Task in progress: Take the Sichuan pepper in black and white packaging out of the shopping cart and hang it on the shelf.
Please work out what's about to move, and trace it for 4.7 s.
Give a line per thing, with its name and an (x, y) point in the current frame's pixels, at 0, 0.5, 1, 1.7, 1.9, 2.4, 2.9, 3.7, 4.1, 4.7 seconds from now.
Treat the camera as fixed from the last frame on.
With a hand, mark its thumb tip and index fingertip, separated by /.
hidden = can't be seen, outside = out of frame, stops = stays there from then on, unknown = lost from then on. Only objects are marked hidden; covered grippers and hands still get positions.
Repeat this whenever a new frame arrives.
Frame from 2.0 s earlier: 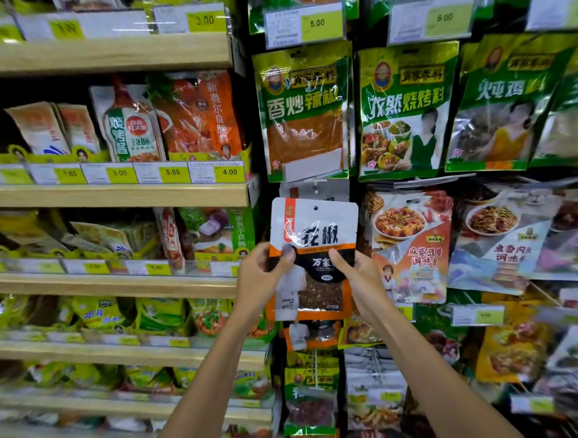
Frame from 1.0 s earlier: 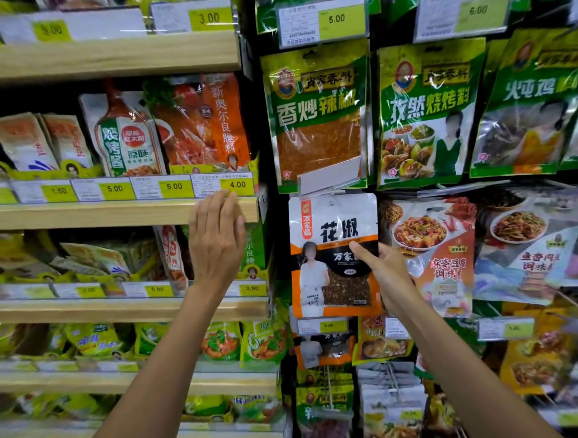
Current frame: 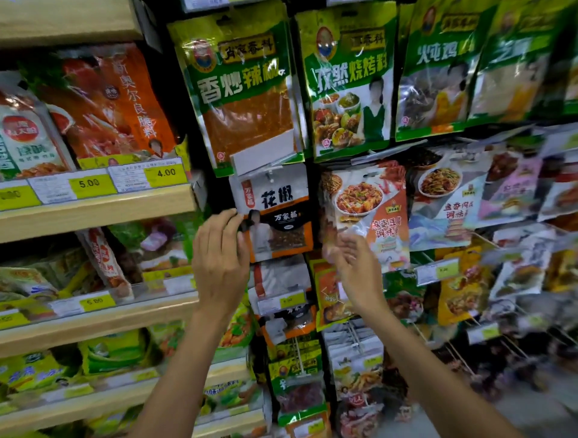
left hand: (233, 229)/(231, 214) (476, 370)/(477, 385) outside outside outside outside outside outside outside outside
right hand: (334, 246)/(337, 236) outside outside outside outside outside outside outside outside outside

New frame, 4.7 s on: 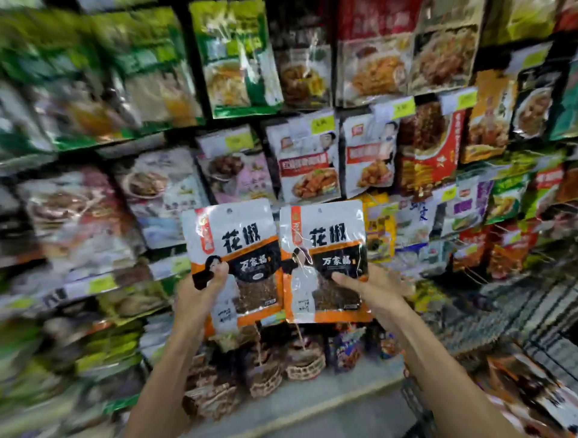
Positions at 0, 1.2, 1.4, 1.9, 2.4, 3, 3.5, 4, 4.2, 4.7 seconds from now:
black and white Sichuan pepper packet: (325, 262) outside outside outside outside outside hidden hidden hidden hidden
black and white Sichuan pepper packet: (235, 266) outside outside outside outside outside outside outside outside outside
left hand: (226, 264)/(212, 289) outside outside outside outside outside outside outside outside outside
right hand: (330, 275)/(334, 266) outside outside outside/(34, 223) outside/(17, 235) outside outside outside outside outside/(16, 219)

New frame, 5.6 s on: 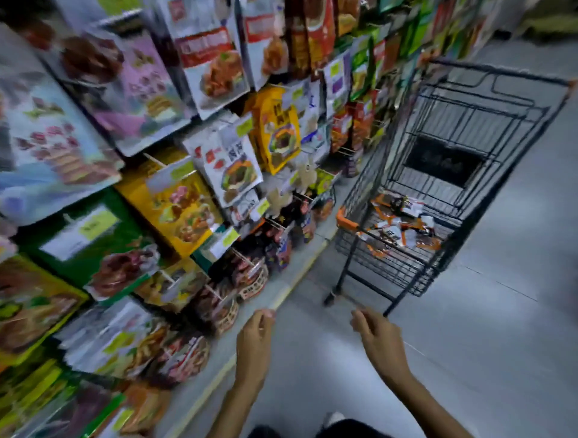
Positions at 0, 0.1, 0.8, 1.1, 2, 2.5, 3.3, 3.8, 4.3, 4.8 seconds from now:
black and white Sichuan pepper packet: (424, 235) (424, 235) (424, 235) (424, 235) (420, 230) (420, 236) (427, 159) (310, 140) outside outside
black and white Sichuan pepper packet: (388, 238) (388, 238) (388, 238) (388, 238) (386, 236) (381, 228) (372, 159) (237, 162) hidden hidden
left hand: (269, 316)/(277, 322) (299, 308)/(308, 315) (391, 198)/(395, 202) (388, 203)/(387, 207) (381, 237)/(372, 226) (378, 230)/(375, 229) (367, 162)/(352, 161) (230, 173)/(207, 198) outside unknown
right hand: (356, 315)/(352, 326) (382, 313)/(375, 322) (434, 223)/(427, 226) (426, 221)/(421, 222) (415, 237)/(433, 241) (413, 246)/(420, 249) (426, 175)/(430, 174) (316, 158)/(319, 153) outside/(24, 326) outside

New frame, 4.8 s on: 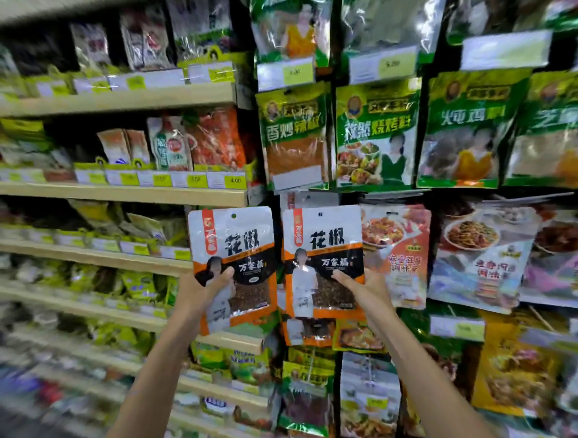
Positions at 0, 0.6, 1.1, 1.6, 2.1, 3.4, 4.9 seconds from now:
black and white Sichuan pepper packet: (324, 262) (312, 242) (310, 240) (313, 234) (299, 196) hidden hidden
black and white Sichuan pepper packet: (234, 268) (247, 247) (246, 246) (253, 246) (290, 250) (305, 232) hidden
left hand: (236, 267)/(221, 282) (246, 251)/(232, 263) (244, 250)/(240, 252) (251, 248)/(252, 236) (267, 233)/(267, 232) (239, 200)/(236, 185) outside
right hand: (332, 271)/(337, 273) (316, 246)/(323, 238) (313, 246)/(321, 242) (315, 241)/(331, 245) (311, 247)/(311, 256) (320, 225)/(327, 234) outside

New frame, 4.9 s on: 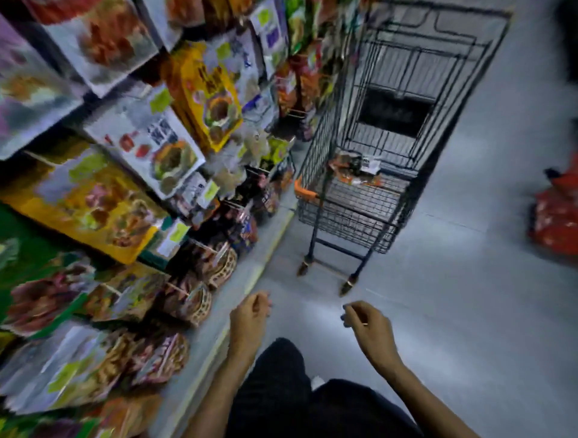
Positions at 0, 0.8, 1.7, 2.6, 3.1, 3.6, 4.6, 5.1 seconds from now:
black and white Sichuan pepper packet: hidden hidden (369, 165) (382, 186) (383, 190) (398, 163) (314, 108) outside
black and white Sichuan pepper packet: (357, 164) (357, 164) (359, 162) (352, 193) (349, 191) (339, 164) (210, 160) outside
black and white Sichuan pepper packet: hidden (347, 175) (347, 175) (360, 201) (360, 196) (364, 181) (364, 181) hidden
left hand: (261, 298)/(271, 300) (330, 147)/(334, 154) (351, 161)/(355, 153) (348, 190)/(341, 175) (344, 189)/(334, 178) (340, 164)/(328, 164) (220, 164)/(185, 181) unknown
right hand: (347, 310)/(342, 314) (392, 176)/(386, 174) (377, 179)/(380, 182) (378, 204)/(389, 208) (377, 208)/(383, 212) (393, 186)/(395, 186) (311, 122)/(313, 124) outside

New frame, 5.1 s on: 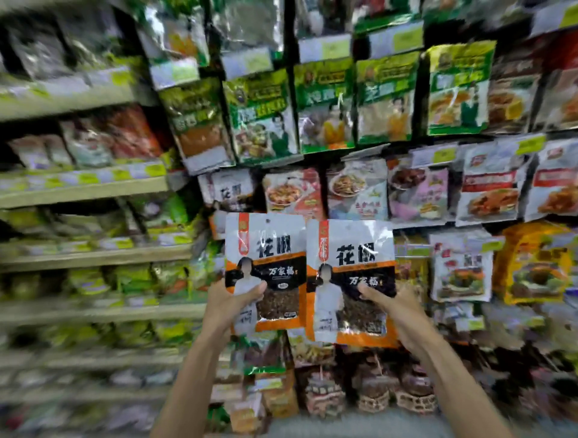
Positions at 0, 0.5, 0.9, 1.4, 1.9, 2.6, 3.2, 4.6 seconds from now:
black and white Sichuan pepper packet: (351, 282) (239, 248) (224, 217) (227, 212) (233, 206) (215, 173) hidden hidden
black and white Sichuan pepper packet: (266, 272) (155, 258) (153, 234) (162, 223) (167, 221) (202, 214) (215, 207) (216, 196)
left hand: (266, 280)/(244, 274) (161, 269)/(150, 269) (156, 245)/(140, 241) (165, 232)/(156, 235) (172, 230)/(165, 230) (201, 218)/(199, 219) (157, 182)/(155, 175) (220, 214)/(223, 210)
right hand: (357, 285)/(357, 284) (245, 238)/(255, 236) (227, 207)/(233, 203) (233, 206)/(235, 205) (234, 197)/(247, 199) (225, 212)/(224, 215) (235, 203)/(235, 207) (274, 232)/(276, 232)

